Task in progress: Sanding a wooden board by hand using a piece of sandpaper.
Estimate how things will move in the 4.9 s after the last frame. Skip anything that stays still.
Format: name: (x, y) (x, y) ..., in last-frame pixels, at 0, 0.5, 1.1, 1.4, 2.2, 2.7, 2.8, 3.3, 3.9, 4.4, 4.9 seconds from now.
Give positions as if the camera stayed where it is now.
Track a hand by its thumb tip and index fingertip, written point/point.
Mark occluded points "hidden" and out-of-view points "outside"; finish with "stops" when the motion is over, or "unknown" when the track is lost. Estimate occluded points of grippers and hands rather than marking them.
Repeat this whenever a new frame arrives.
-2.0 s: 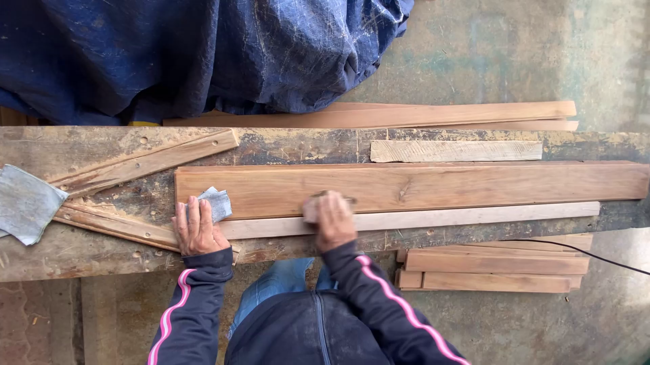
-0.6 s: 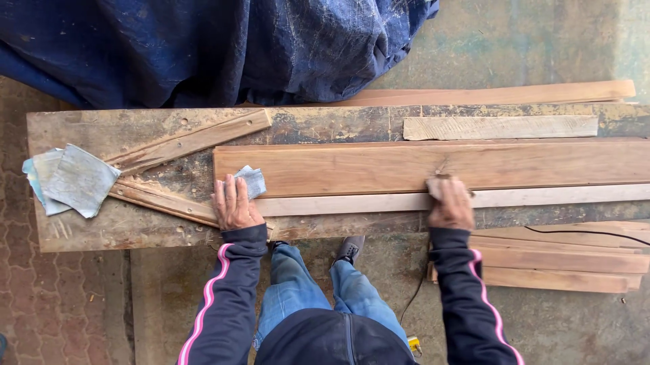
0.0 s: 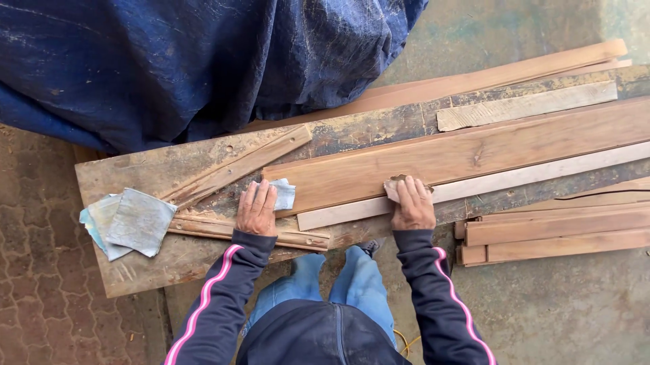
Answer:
brown sandpaper piece: (403, 189) (376, 193) (390, 161) (307, 175) (480, 145) (549, 152) (565, 145) (559, 141) (562, 141) (561, 142) (567, 144)
folded blue-grey sandpaper: (279, 195) (264, 193) (287, 211) (287, 206) (299, 189) (430, 159) (405, 170) (411, 169) (396, 155) (455, 164) (453, 166)
left hand: (271, 207)/(273, 188) (262, 204)/(258, 186) (276, 221)/(280, 201) (277, 219)/(279, 198) (298, 202)/(295, 183) (421, 168)/(426, 148) (399, 178)/(404, 162) (416, 180)/(422, 162) (397, 163)/(405, 148) (447, 173)/(457, 159) (445, 173)/(455, 158)
right hand: (402, 198)/(402, 181) (383, 207)/(376, 184) (391, 169)/(386, 155) (327, 183)/(314, 164) (478, 151)/(484, 139) (546, 162)/(551, 146) (558, 150)/(564, 139) (552, 147)/(560, 135) (553, 149)/(562, 136) (553, 148)/(561, 137) (560, 151)/(569, 138)

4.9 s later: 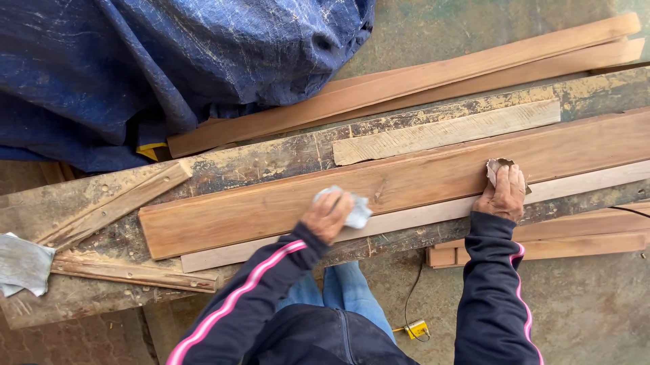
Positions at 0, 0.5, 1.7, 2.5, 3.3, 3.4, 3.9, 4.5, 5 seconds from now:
brown sandpaper piece: (503, 173) (383, 211) (279, 228) (370, 189) (436, 177) (434, 181) (311, 209) (268, 230) (249, 236)
folded blue-grey sandpaper: (348, 208) (263, 226) (208, 230) (210, 228) (352, 206) (401, 212) (200, 228) (185, 239) (180, 243)
left hand: (341, 215)/(349, 199) (254, 235)/(261, 219) (203, 239)/(208, 223) (202, 238)/(208, 220) (351, 217)/(353, 199) (404, 219)/(406, 200) (201, 238)/(190, 225) (190, 247)/(176, 237) (183, 251)/(170, 240)
right hand: (496, 180)/(505, 166) (389, 221)/(385, 201) (282, 235)/(284, 217) (355, 196)/(355, 195) (435, 187)/(437, 169) (431, 192)/(433, 176) (327, 219)/(302, 211) (281, 238)/(258, 236) (265, 244)/(241, 243)

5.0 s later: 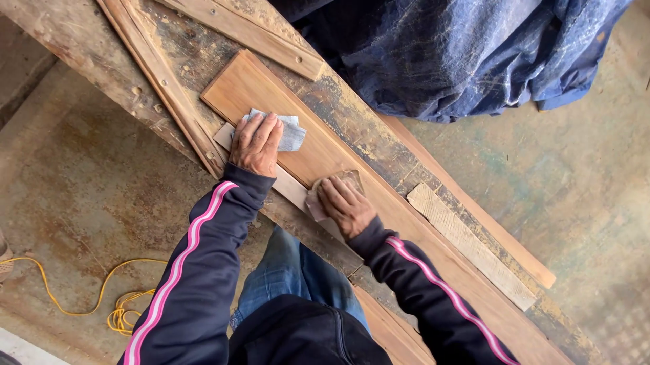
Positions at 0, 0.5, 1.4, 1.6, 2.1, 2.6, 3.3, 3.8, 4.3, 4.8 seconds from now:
brown sandpaper piece: (332, 194) (334, 210) (374, 253) (335, 209) (351, 199) (363, 211) (332, 151) (325, 162) (342, 192) (351, 194)
folded blue-grey sandpaper: (281, 132) (280, 135) (280, 134) (282, 134) (282, 136) (285, 134) (290, 141) (236, 107) (238, 105) (239, 102)
left hand: (273, 139)/(278, 121) (272, 140)/(279, 121) (275, 140)/(280, 123) (274, 140)/(279, 123) (277, 142)/(281, 125) (281, 141)/(284, 125) (280, 148)/(286, 131) (230, 117)/(230, 96) stops
right hand: (335, 213)/(322, 191) (336, 226)/(325, 204) (377, 266)/(366, 245) (338, 225)/(326, 203) (350, 215)/(339, 192) (366, 226)/(356, 204) (334, 167)/(321, 142) (327, 174)/(312, 153) (348, 195)/(332, 180) (359, 198)/(343, 183)

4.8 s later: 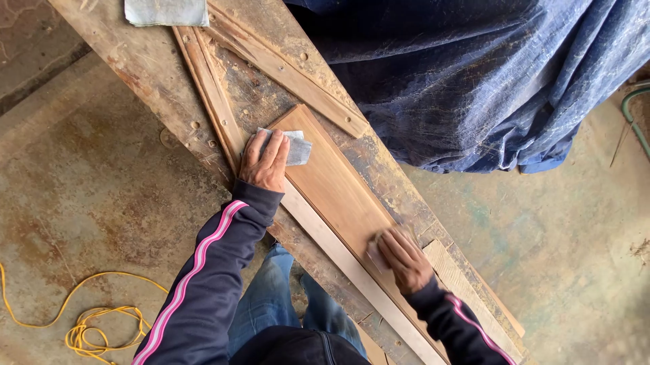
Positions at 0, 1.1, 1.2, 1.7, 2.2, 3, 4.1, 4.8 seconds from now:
brown sandpaper piece: (387, 248) (323, 186) (343, 225) (328, 217) (317, 207) (328, 228) (373, 255) (446, 310)
folded blue-grey sandpaper: (290, 148) (289, 141) (290, 142) (291, 143) (291, 143) (292, 145) (294, 147) (301, 162)
left hand: (279, 159)/(286, 139) (281, 155)/(285, 134) (280, 154)/(284, 134) (283, 153)/(286, 134) (282, 157)/(286, 136) (283, 156)/(288, 136) (285, 156)/(290, 136) (295, 169)/(302, 153)
right hand: (393, 252)/(381, 238) (320, 205)/(306, 185) (344, 237)/(329, 220) (335, 228)/(322, 208) (324, 220)/(311, 197) (336, 239)/(324, 220) (378, 265)/(367, 247) (446, 320)/(442, 302)

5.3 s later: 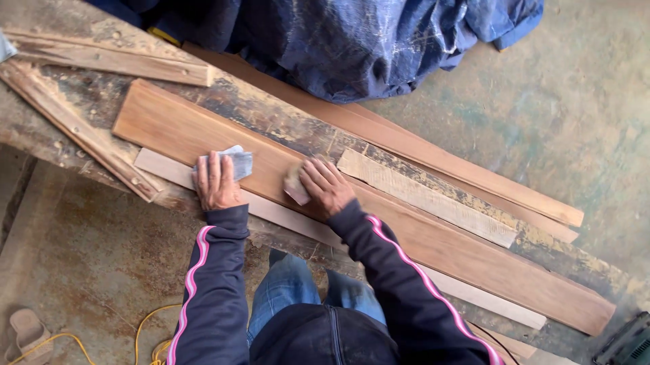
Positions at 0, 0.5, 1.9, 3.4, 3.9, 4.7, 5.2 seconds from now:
brown sandpaper piece: (305, 181) (380, 232) (279, 209) (323, 220) (332, 221) (239, 196) (254, 189)
folded blue-grey sandpaper: (232, 164) (228, 164) (226, 158) (206, 159) (200, 164) (195, 165) (194, 165)
left hand: (233, 175)/(228, 156) (227, 176)/(223, 157) (221, 167)/(225, 150) (210, 172)/(203, 150) (201, 175)/(194, 155) (194, 177)/(187, 156) (194, 175)/(185, 154)
right hand: (316, 192)/(302, 169) (384, 241)/(384, 224) (295, 225)/(298, 203) (329, 229)/(316, 209) (337, 227)/(318, 213) (248, 205)/(228, 188) (265, 195)/(245, 178)

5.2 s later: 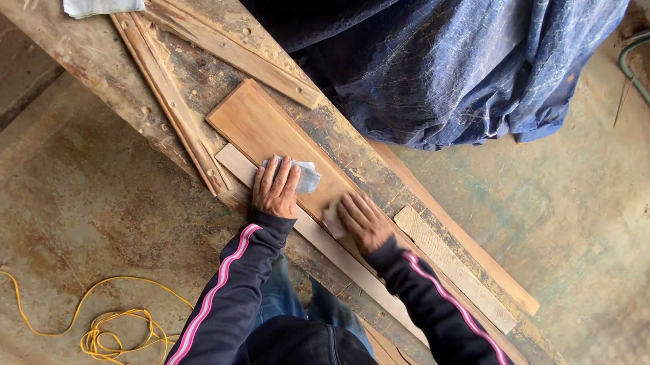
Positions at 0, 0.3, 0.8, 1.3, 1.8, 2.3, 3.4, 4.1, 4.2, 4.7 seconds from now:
brown sandpaper piece: (343, 214) (364, 220) (352, 203) (415, 249) outside outside outside outside outside outside
folded blue-grey sandpaper: (299, 176) (303, 173) (313, 168) (325, 173) (374, 225) (427, 269) (429, 268) (431, 274) stops
left hand: (294, 185)/(296, 165) (300, 185)/(302, 164) (309, 178)/(314, 160) (315, 185)/(327, 169) (370, 235)/(373, 219) (420, 279)/(428, 265) (423, 279)/(427, 268) (425, 285)/(428, 273) stops
right hand: (349, 222)/(341, 202) (369, 231)/(365, 208) (355, 221)/(362, 197) (410, 261)/(425, 244) outside outside outside outside outside outside

